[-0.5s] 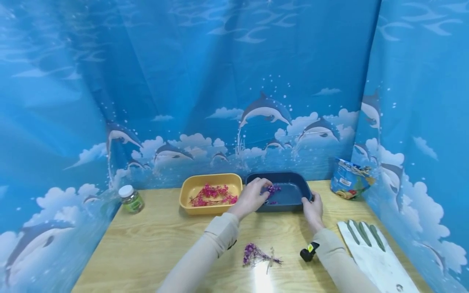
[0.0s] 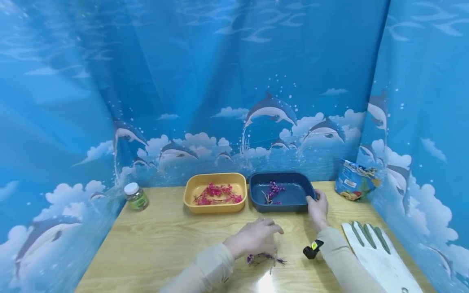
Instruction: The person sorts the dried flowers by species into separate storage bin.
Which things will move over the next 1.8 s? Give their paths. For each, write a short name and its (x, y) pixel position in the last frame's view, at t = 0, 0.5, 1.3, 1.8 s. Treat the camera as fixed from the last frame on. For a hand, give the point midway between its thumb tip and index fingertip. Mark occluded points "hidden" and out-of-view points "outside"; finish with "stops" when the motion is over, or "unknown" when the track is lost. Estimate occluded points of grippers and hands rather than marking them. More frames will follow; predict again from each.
purple dried flower sprig: (262, 257) (266, 257) (269, 234) (273, 210)
left hand: (280, 241) (269, 258) (271, 238) (278, 214)

